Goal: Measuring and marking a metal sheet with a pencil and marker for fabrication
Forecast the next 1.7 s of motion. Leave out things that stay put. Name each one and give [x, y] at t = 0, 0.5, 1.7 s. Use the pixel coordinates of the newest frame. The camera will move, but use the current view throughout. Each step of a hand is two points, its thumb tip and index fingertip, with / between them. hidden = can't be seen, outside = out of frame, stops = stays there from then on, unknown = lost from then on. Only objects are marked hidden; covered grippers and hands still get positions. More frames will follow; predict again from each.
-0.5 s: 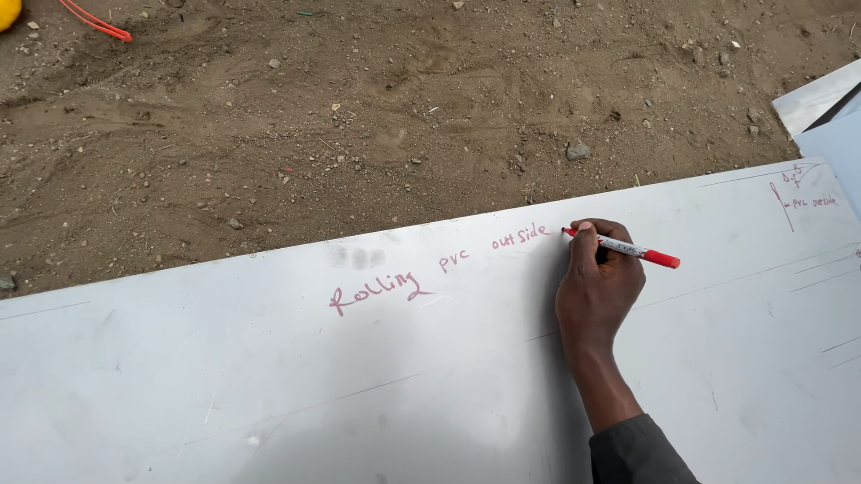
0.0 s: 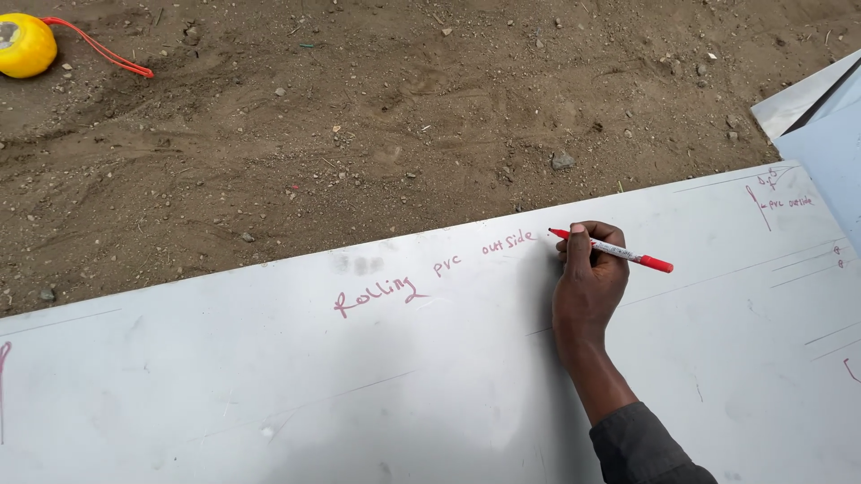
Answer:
red and white marker: [612, 250] [645, 275] outside
right hand: [578, 227]/[571, 231] [614, 250]/[594, 242] outside

